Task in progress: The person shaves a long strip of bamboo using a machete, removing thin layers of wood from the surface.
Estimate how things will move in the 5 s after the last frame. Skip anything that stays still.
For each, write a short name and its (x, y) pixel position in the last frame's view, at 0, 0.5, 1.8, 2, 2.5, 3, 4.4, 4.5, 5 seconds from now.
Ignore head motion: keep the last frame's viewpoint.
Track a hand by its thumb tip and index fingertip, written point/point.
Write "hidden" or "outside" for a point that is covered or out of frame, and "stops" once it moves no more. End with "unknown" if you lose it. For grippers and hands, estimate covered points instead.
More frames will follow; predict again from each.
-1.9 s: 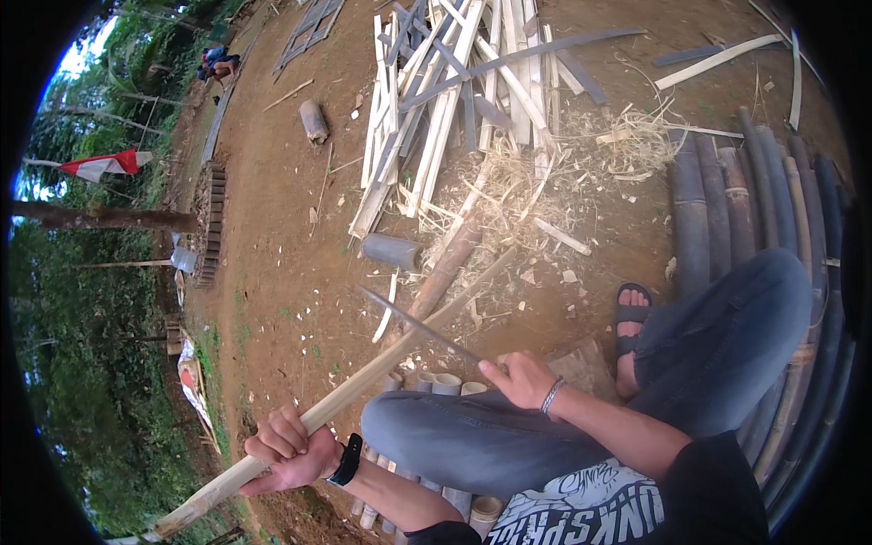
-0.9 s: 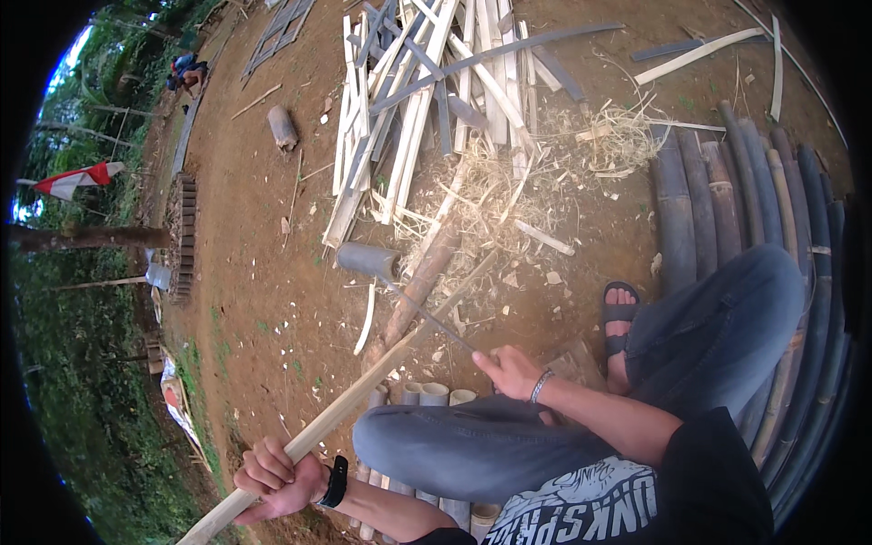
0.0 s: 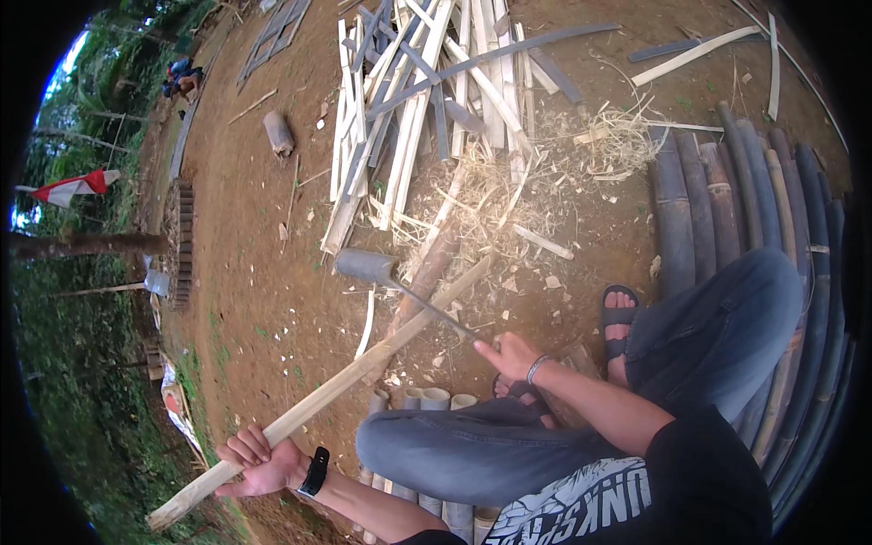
long pale bamboo strip: (330, 390) (329, 376) (289, 405) (290, 402) (281, 417) (277, 403) (283, 381) (272, 394) (260, 398)
machete with dark blade: (439, 312) (510, 276) (393, 334) (402, 327) (414, 336) (448, 304) (455, 297) (481, 291) (471, 312)
left hand: (214, 492)/(245, 465) (206, 479)/(237, 454) (196, 480)/(235, 449) (200, 479)/(236, 447) (201, 486)/(241, 453) (194, 469)/(234, 437) (186, 449)/(224, 419) (186, 448)/(224, 418) (180, 438)/(222, 411)
right hand: (480, 334)/(506, 356) (510, 311)/(534, 336) (442, 361)/(487, 376) (443, 356)/(493, 369) (451, 357)/(499, 375) (464, 334)/(501, 360) (484, 324)/(509, 348) (492, 313)/(515, 344) (473, 332)/(495, 363)

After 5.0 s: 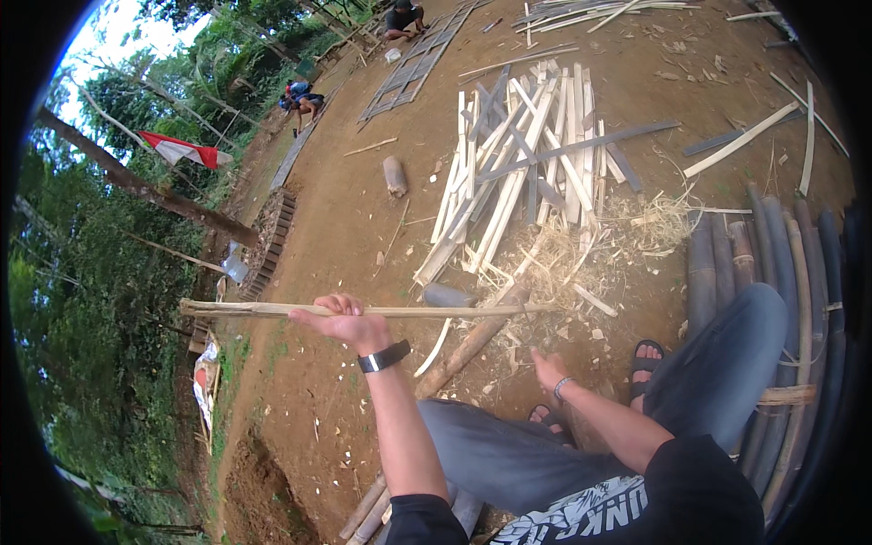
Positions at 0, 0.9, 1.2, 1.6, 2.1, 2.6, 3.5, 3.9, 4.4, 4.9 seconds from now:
long pale bamboo strip: (371, 312) (366, 288) (365, 275) (368, 287) (293, 220) (354, 164) (505, 268) (504, 230) (473, 238) (429, 326)
machete with dark blade: (527, 331) (520, 313) (523, 309) (523, 314) (517, 262) (468, 188) (465, 140) (500, 124) (489, 141) (486, 207)
left hand: (289, 316)/(334, 313) (309, 282)/(351, 291) (317, 276)/(362, 282) (325, 281)/(370, 287) (204, 165)/(254, 185) (221, 90)/(263, 87) (834, 217)/(823, 167) (812, 321)/(811, 270) (543, 409)/(501, 383) (354, 382)/(396, 376)
right hand: (525, 347)/(537, 379) (523, 339)/(531, 371) (524, 337)/(530, 370) (533, 343)/(537, 375) (536, 333)/(566, 328) (493, 276)/(515, 271) (478, 209)/(496, 212) (488, 202)/(504, 208) (471, 222)/(488, 227) (470, 286)/(486, 297)

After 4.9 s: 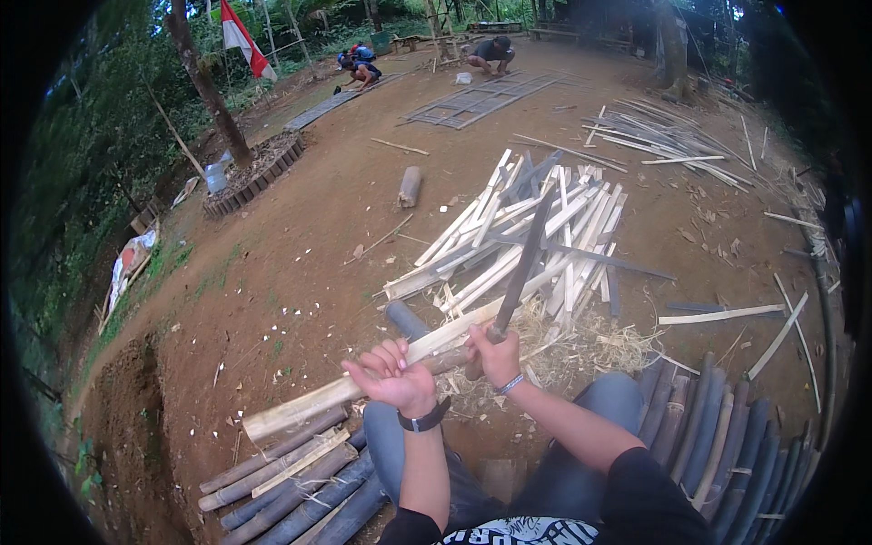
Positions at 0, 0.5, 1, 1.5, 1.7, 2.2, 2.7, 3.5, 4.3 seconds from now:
long pale bamboo strip: (429, 346) (356, 366) (358, 376) (369, 383) (370, 380) (359, 374) (356, 374) (303, 378) (313, 388)
machete with dark blade: (520, 272) (492, 341) (480, 357) (453, 395) (456, 383) (423, 380) (426, 377) (479, 397) (453, 376)
left hand: (340, 366)/(384, 378) (285, 403)/(313, 412) (266, 408)/(319, 392) (264, 407)/(315, 399) (261, 405)/(307, 398) (251, 393)/(294, 381) (237, 389)/(273, 377) (129, 420)/(161, 400) (188, 399)/(221, 386)
right hand: (473, 328)/(480, 343) (518, 378)/(542, 385) (508, 388)/(530, 402) (482, 422)/(494, 446) (474, 414)/(487, 442) (453, 410)/(464, 433) (442, 408)/(457, 434) (487, 411)/(491, 436) (464, 404)/(471, 433)

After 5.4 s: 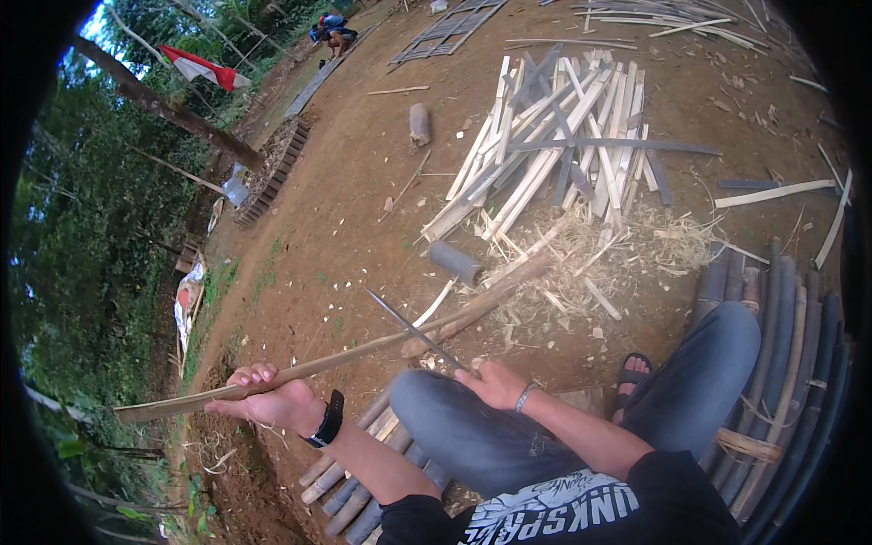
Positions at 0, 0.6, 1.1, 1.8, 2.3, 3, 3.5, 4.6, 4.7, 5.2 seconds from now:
long pale bamboo strip: (334, 360) (319, 374) (336, 362) (335, 358) (344, 360) (353, 355) (351, 349) (350, 340) stops
machete with dark blade: (422, 337) (522, 319) (532, 306) (417, 334) (434, 336) (420, 340) (471, 319) (479, 315) (501, 305) (477, 320)
left hand: (208, 413)/(244, 386) (196, 446)/(217, 416) (227, 417)/(257, 390) (249, 403)/(302, 383) (250, 412)/(301, 393) (248, 409)/(300, 392) (241, 399)/(292, 385) (231, 382)/(278, 372) stops
right hand: (457, 372)/(483, 387) (531, 336)/(536, 363) (539, 325)/(545, 351) (462, 364)/(486, 383) (470, 361)/(489, 385) (457, 368)/(476, 388) (477, 340)/(495, 370) (490, 333)/(503, 358) (499, 323)/(510, 350) (494, 331)/(507, 354)

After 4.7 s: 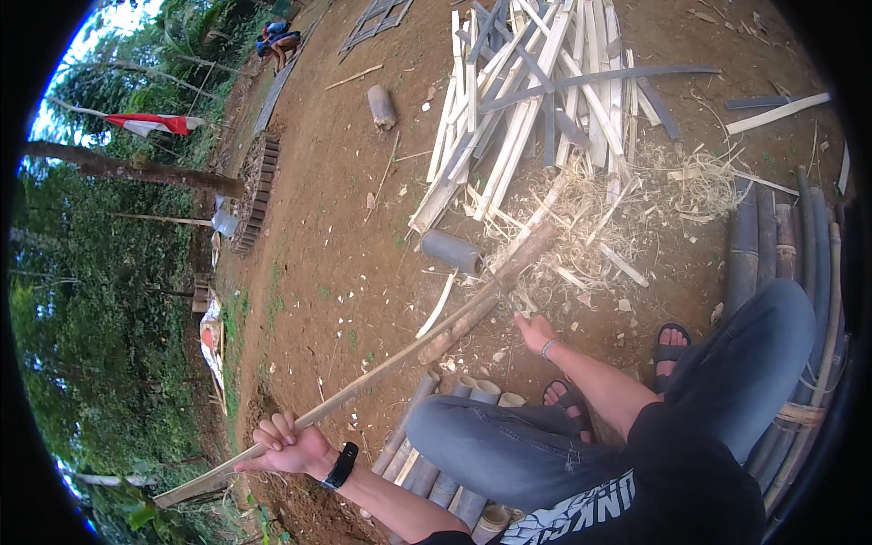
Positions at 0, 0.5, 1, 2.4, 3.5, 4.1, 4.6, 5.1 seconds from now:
long pale bamboo strip: (341, 396) (342, 398) (333, 399) (303, 409) (310, 413) stops
machete with dark blade: (507, 298) (485, 320) (505, 315) (370, 378) (428, 341) (437, 335) (392, 351) (393, 357)
left hand: (236, 471)/(277, 452) (235, 473)/(275, 454) (234, 468)/(273, 446) (235, 460)/(273, 432) (236, 464)/(279, 431) (233, 465)/(278, 430) (235, 463)/(282, 428) (242, 473)/(287, 436)
right hand: (509, 321)/(527, 345) (506, 329)/(526, 349) (510, 332)/(526, 355) (421, 418)/(447, 420) (453, 389)/(481, 403) (458, 381)/(481, 396) (447, 399)/(472, 411) (443, 409)/(463, 419)

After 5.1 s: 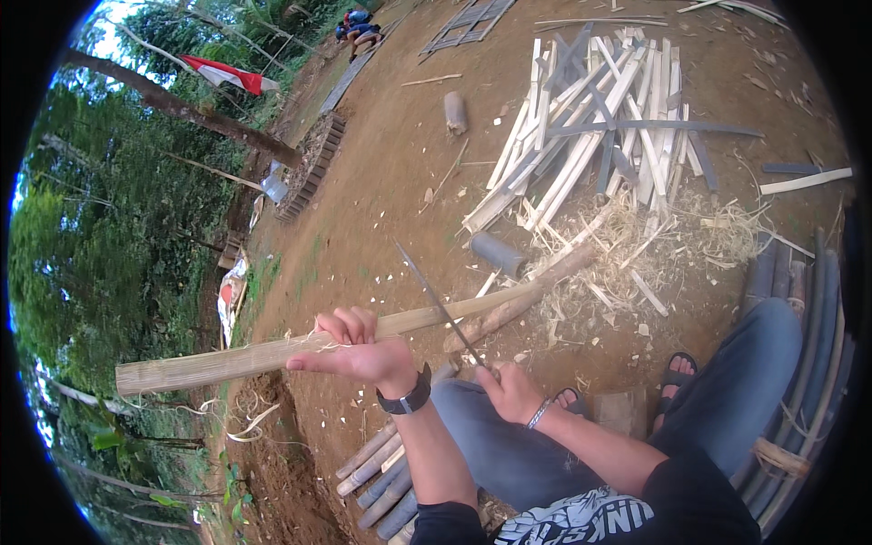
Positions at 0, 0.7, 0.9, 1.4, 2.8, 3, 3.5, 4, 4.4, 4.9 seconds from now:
long pale bamboo strip: (375, 327) (368, 310) (349, 307) (337, 292) (361, 361) (401, 323) (607, 166) (694, 165) (718, 154) (724, 94)
machete with dark blade: (444, 313) (462, 303) (463, 295) (482, 287) (540, 155) (576, 125) (766, 62) hidden hidden (782, 71)
left hand: (285, 368)/(341, 346) (295, 334)/(354, 315) (305, 324)/(367, 306) (311, 316)/(371, 299) (276, 439)/(313, 419) (308, 397)/(347, 378) (448, 262)/(464, 246) (504, 287)/(514, 277) (507, 304)/(517, 295) (608, 207)/(589, 181)
right hand: (479, 368)/(491, 387) (496, 361)/(511, 388) (501, 360)/(515, 391) (511, 351)/(520, 373) (542, 252)/(563, 238) (583, 202)/(593, 200) (713, 92)/(725, 109) (774, 100)/(782, 119) (777, 106)/(784, 120) (726, 111)/(741, 116)

